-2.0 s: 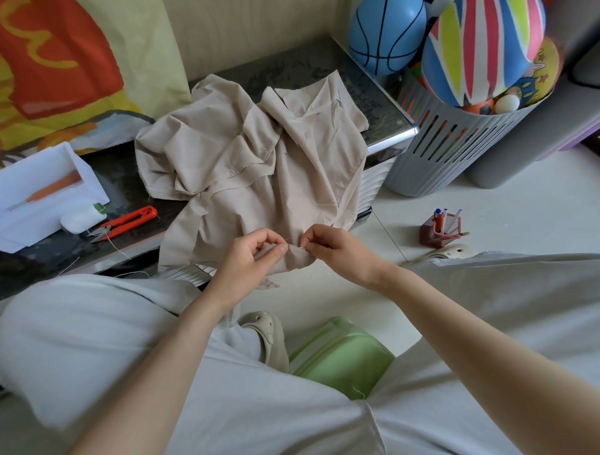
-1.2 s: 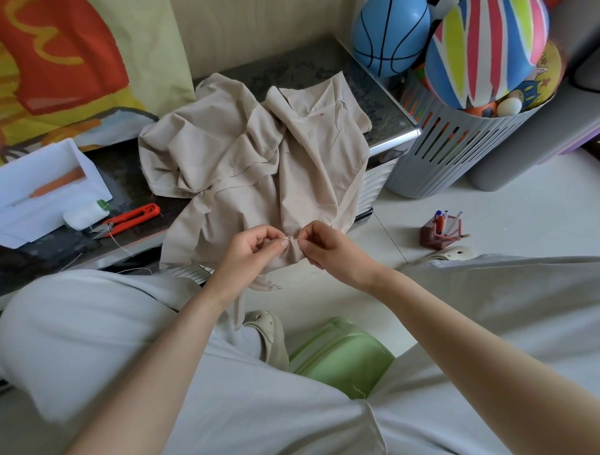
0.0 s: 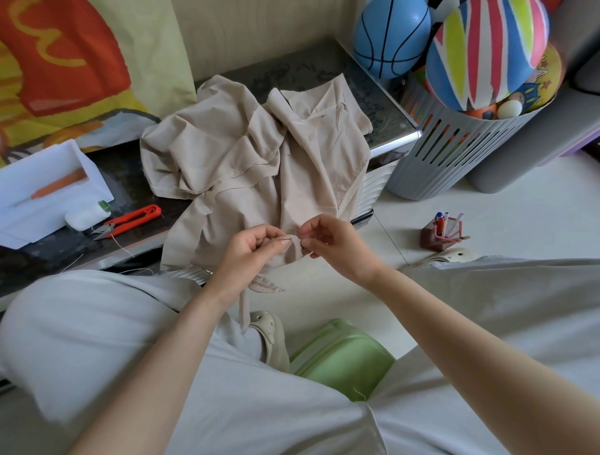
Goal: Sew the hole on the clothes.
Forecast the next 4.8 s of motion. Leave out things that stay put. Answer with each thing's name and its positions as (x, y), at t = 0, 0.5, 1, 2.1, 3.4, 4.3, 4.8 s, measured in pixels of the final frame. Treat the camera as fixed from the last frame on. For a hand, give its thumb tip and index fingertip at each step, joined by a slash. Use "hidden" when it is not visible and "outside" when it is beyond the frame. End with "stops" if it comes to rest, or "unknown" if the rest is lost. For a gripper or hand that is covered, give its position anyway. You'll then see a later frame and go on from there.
sewing needle with white thread: (282, 238) (282, 237) (278, 238) (330, 249) (319, 258) (315, 225) (316, 232)
left hand: (286, 239)/(290, 242) (286, 235)/(288, 242) (288, 236)/(292, 239) (278, 229)/(279, 235) (275, 232)/(276, 237) (280, 234)/(284, 240) (279, 235)/(282, 241)
right hand: (301, 243)/(301, 236) (301, 236)/(290, 225) (285, 247)/(278, 237) (320, 260)/(330, 272) (319, 264)/(311, 272) (307, 227)/(308, 239) (309, 233)/(316, 247)

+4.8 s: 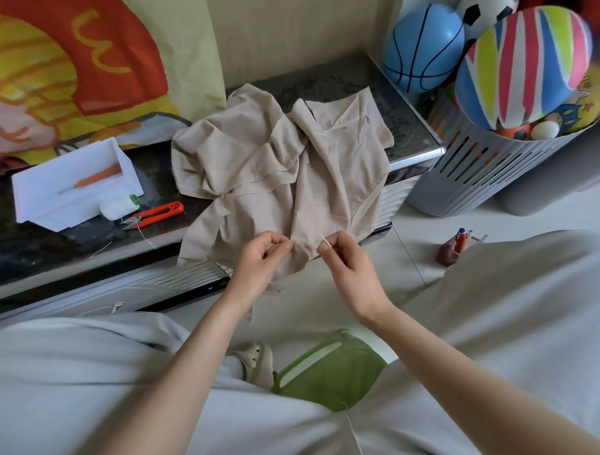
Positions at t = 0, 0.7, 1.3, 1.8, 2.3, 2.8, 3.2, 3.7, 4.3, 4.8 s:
sewing needle with white thread: (326, 241) (342, 213) (341, 232) (353, 219) (324, 236) (345, 250) (342, 241) (327, 255) (373, 254) (398, 236)
left hand: (290, 241)/(292, 246) (302, 229)/(303, 236) (300, 240)/(302, 245) (294, 241)/(298, 244) (301, 241)/(302, 245) (304, 238)/(303, 240) (304, 239)/(305, 237) (318, 253)/(317, 264) (306, 246)/(304, 254) (305, 248)/(306, 253)
right hand: (319, 242)/(324, 256) (330, 225)/(330, 231) (332, 235)/(332, 245) (346, 227)/(337, 231) (311, 244)/(315, 251) (334, 262)/(337, 269) (319, 255)/(318, 266) (335, 248)/(327, 254) (372, 254)/(374, 251) (398, 251)/(397, 243)

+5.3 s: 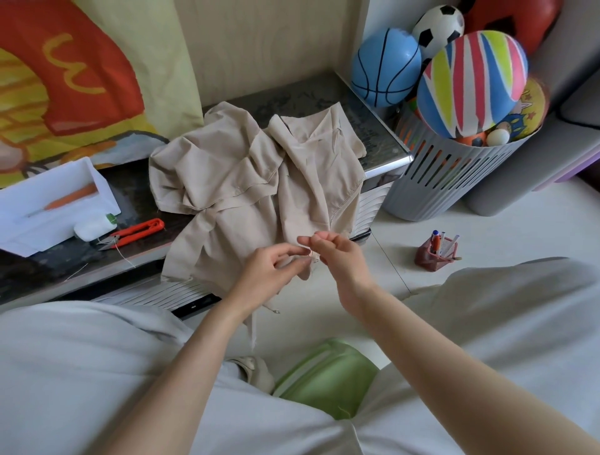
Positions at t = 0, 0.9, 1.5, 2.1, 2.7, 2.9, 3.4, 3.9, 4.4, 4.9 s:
sewing needle with white thread: (311, 250) (306, 252) (342, 252) (324, 237) (307, 228) (306, 229) (305, 238) (307, 245) (297, 240) (304, 215)
left hand: (311, 255)/(313, 252) (311, 255)/(314, 263) (294, 268)/(294, 276) (289, 265)/(286, 258) (289, 266)/(286, 266) (281, 271)/(283, 274) (275, 285)/(276, 283) (280, 275)/(281, 279) (286, 265)/(276, 268) (274, 253)/(271, 261)
right hand: (311, 239)/(312, 238) (310, 247)/(307, 242) (348, 252)/(353, 247) (328, 238)/(321, 238) (312, 243)/(305, 251) (318, 245)/(308, 251) (316, 252)/(303, 258) (298, 277)/(290, 262) (288, 253)/(290, 265) (298, 228)/(305, 243)

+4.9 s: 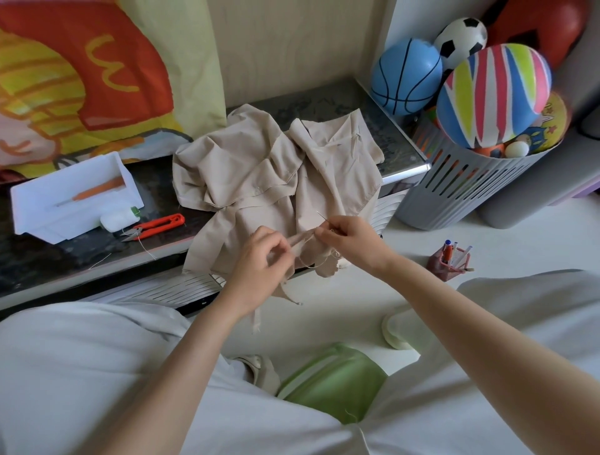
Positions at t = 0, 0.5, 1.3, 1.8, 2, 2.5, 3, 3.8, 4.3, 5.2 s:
sewing needle with white thread: (322, 217) (325, 218) (323, 183) (337, 183) (336, 188) (351, 194) (366, 209) (351, 222) (350, 209) (337, 205)
left hand: (291, 253)/(289, 260) (288, 251)/(279, 266) (258, 243)/(248, 248) (252, 262)/(230, 260) (229, 251)/(220, 258) (227, 243)/(225, 247) (224, 214)/(224, 219) (211, 236)/(215, 214) (325, 222)/(326, 229) (318, 232)/(304, 225)
right hand: (316, 229)/(323, 244) (319, 228)/(332, 245) (300, 183)/(329, 208) (321, 177)/(343, 197) (320, 184)/(345, 201) (336, 193)/(359, 206) (350, 206)/(367, 223) (334, 215)/(356, 234) (333, 201)/(348, 227) (319, 198)/(337, 224)

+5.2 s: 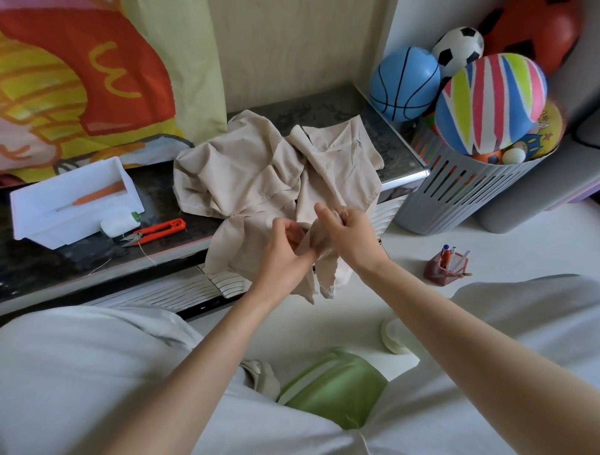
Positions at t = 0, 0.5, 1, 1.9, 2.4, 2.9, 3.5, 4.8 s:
sewing needle with white thread: (338, 211) (343, 206) (335, 209) (385, 208) (419, 219) (358, 239) (361, 215) (346, 224)
left hand: (319, 238)/(305, 231) (286, 238)/(297, 241) (320, 234)/(323, 236) (384, 264)/(394, 270) (323, 246)/(329, 256) (346, 240)/(349, 250) (321, 274)/(313, 271) (285, 252)/(291, 243)
right hand: (320, 204)/(338, 230) (325, 195)/(339, 228) (316, 212)/(333, 235) (400, 201)/(378, 212) (433, 214)/(413, 221) (352, 241)/(352, 260) (360, 210)/(361, 228) (345, 228)/(355, 246)

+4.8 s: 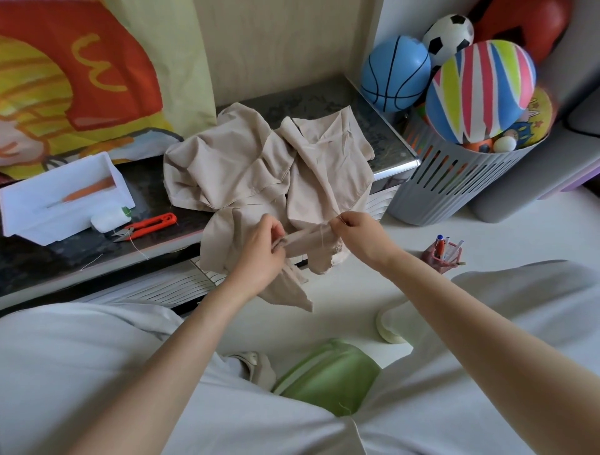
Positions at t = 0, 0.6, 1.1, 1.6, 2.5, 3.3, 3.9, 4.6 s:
sewing needle with white thread: (336, 215) (331, 216) (334, 207) (337, 212) (334, 224) (320, 224) (321, 229) (332, 234)
left hand: (276, 244)/(282, 235) (329, 253)/(303, 250) (276, 249)/(290, 243) (276, 248)/(279, 235) (283, 242)/(283, 234) (281, 230)/(292, 234) (295, 233)/(297, 244) (295, 232)/(297, 240)
right hand: (335, 218)/(344, 236) (329, 217)/(324, 241) (334, 209)/(331, 232) (337, 216)/(338, 236) (333, 224)/(341, 246) (326, 229)/(335, 249) (324, 235)/(332, 254) (341, 228)/(329, 229)

